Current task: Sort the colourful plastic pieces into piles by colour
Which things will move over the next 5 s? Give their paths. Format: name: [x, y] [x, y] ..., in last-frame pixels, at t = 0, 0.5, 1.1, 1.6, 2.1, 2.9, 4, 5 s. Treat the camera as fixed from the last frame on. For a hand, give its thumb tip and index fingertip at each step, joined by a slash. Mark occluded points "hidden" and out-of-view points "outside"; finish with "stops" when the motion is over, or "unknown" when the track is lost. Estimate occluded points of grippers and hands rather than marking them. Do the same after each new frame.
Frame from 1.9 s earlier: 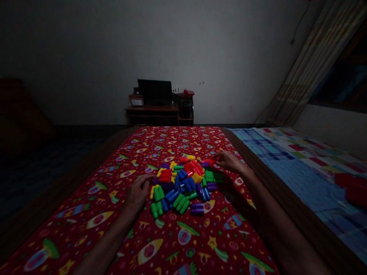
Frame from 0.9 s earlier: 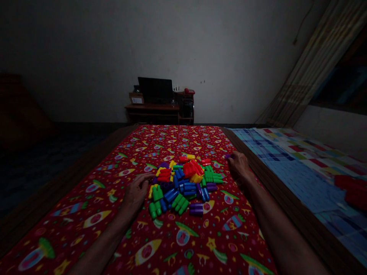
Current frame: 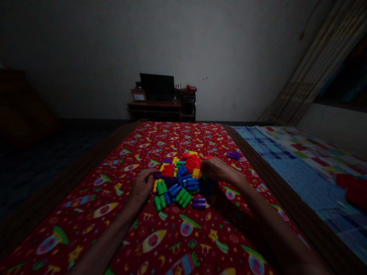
purple plastic piece: hidden [205, 173] [239, 156] [245, 159] [245, 159] [245, 159] [245, 159] hidden
purple plastic piece: [213, 183] [213, 183] [213, 183] [214, 181] [229, 156] [237, 159] [237, 159] hidden
purple plastic piece: [199, 203] [199, 203] [199, 203] [199, 203] [199, 203] [199, 203] [198, 201] [239, 153]
right hand: [205, 172]/[204, 175] [208, 175]/[206, 173] [238, 155]/[238, 154] [217, 184]/[214, 183] [228, 161]/[227, 158] [249, 159]/[246, 156] [201, 207]/[196, 198] [239, 143]/[238, 147]

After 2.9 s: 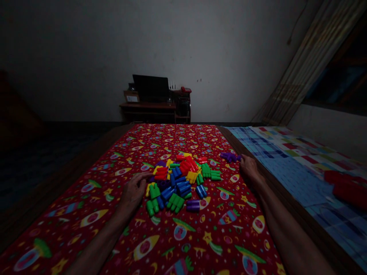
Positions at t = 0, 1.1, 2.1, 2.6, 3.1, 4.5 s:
purple plastic piece: [193, 205] [192, 204] [232, 153] [229, 155] [229, 155] hidden
purple plastic piece: [163, 184] [163, 184] [163, 184] [167, 181] [171, 178] [227, 155]
left hand: [145, 179]/[152, 177] [145, 180]/[154, 177] [145, 180]/[153, 177] [150, 180]/[156, 178] stops
right hand: [242, 159]/[239, 157] [195, 209]/[189, 201] [233, 144]/[231, 147] [159, 193]/[155, 192] [173, 182]/[168, 178] [194, 152]/[189, 152]

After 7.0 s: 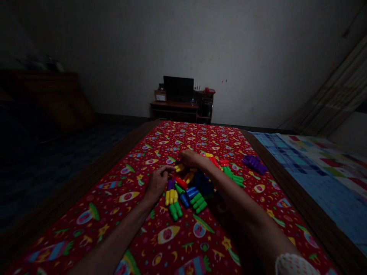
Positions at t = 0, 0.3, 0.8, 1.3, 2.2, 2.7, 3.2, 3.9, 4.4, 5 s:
purple plastic piece: [186, 161] [186, 161] [231, 147] [260, 164] [262, 165] [262, 165] hidden hidden hidden hidden
purple plastic piece: [188, 169] [188, 169] [188, 169] [188, 169] [196, 158] [200, 152] [262, 156] [259, 158] [257, 160] [257, 160]
purple plastic piece: hidden hidden hidden hidden hidden hidden hidden hidden [197, 162] [214, 144]
right hand: [184, 162]/[179, 163] [187, 165]/[184, 165] [234, 146]/[231, 143] [264, 162]/[262, 162] [185, 174]/[184, 175] [200, 152]/[196, 153] [265, 151]/[264, 151] [235, 142]/[229, 141] [197, 165]/[196, 165] [217, 147]/[215, 143]

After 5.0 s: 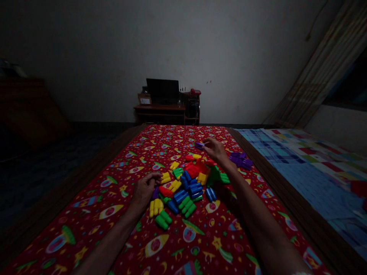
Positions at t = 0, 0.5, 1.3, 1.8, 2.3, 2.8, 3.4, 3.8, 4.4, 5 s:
pile of mixed colourful plastic pieces: [186, 187] [186, 187] [186, 187] [186, 187] [186, 187] [186, 187] [186, 187] [184, 192] [179, 197] [176, 204]
purple plastic piece: [199, 146] [238, 155] [235, 156] [235, 156] hidden hidden hidden hidden hidden hidden
purple plastic piece: [155, 193] [155, 193] [162, 186] [166, 181] [209, 166] [238, 156] stops
left hand: [156, 179]/[161, 178] [156, 179]/[161, 178] [147, 175]/[142, 169] [149, 176]/[149, 170] [149, 177]/[151, 171] [149, 177]/[150, 172] [149, 178]/[151, 171] [149, 177]/[152, 171] [148, 174]/[150, 165] [152, 173]/[156, 167]
right hand: [203, 148]/[201, 144] [244, 153]/[242, 152] [151, 198]/[151, 197] [169, 181]/[168, 183] unknown

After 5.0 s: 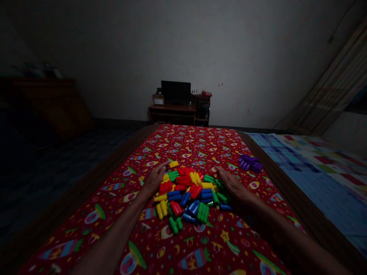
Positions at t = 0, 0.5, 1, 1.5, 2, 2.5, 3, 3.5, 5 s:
pile of mixed colourful plastic pieces: [189, 196] [182, 201] [185, 202] stops
red plastic piece: hidden hidden [190, 170] [185, 175] [224, 158] stops
red plastic piece: hidden hidden [179, 171] [179, 171] [179, 171] [181, 171] [199, 156] [219, 157] [218, 158]
left hand: [166, 167]/[170, 163] [166, 167]/[169, 163] [169, 168]/[173, 165] [177, 174]/[177, 173] [175, 171]/[175, 170] [177, 173]/[173, 171] [173, 169]/[175, 170] stops
right hand: [217, 175]/[210, 167] [193, 174]/[187, 166] [186, 175]/[182, 168] [182, 179]/[179, 178] [223, 156]/[220, 154] [186, 170]/[182, 164] [201, 159]/[199, 159] [217, 158]/[215, 154] [200, 172]/[201, 174]

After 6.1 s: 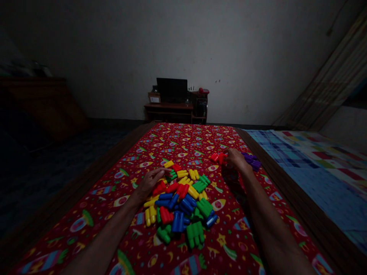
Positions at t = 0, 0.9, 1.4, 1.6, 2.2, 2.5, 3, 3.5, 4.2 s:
red plastic piece: [177, 167] [211, 145] [219, 149] [218, 156] stops
red plastic piece: [172, 188] [172, 188] [172, 188] [172, 188] [173, 182] [169, 169] [210, 144] [219, 150] [206, 151]
left hand: [165, 172]/[170, 173] [165, 172]/[170, 173] [165, 172]/[170, 172] [164, 170]/[167, 164] [165, 171]/[169, 167] [171, 176]/[171, 177] [169, 175]/[171, 180] [169, 175]/[171, 179] [167, 173]/[171, 170]
right hand: [227, 157]/[223, 153] [208, 150]/[207, 147] [216, 147]/[215, 152] [190, 161]/[188, 164] [175, 175]/[178, 178] [173, 169]/[174, 170] [205, 148]/[206, 147] [218, 149]/[218, 151] [178, 193]/[176, 193]

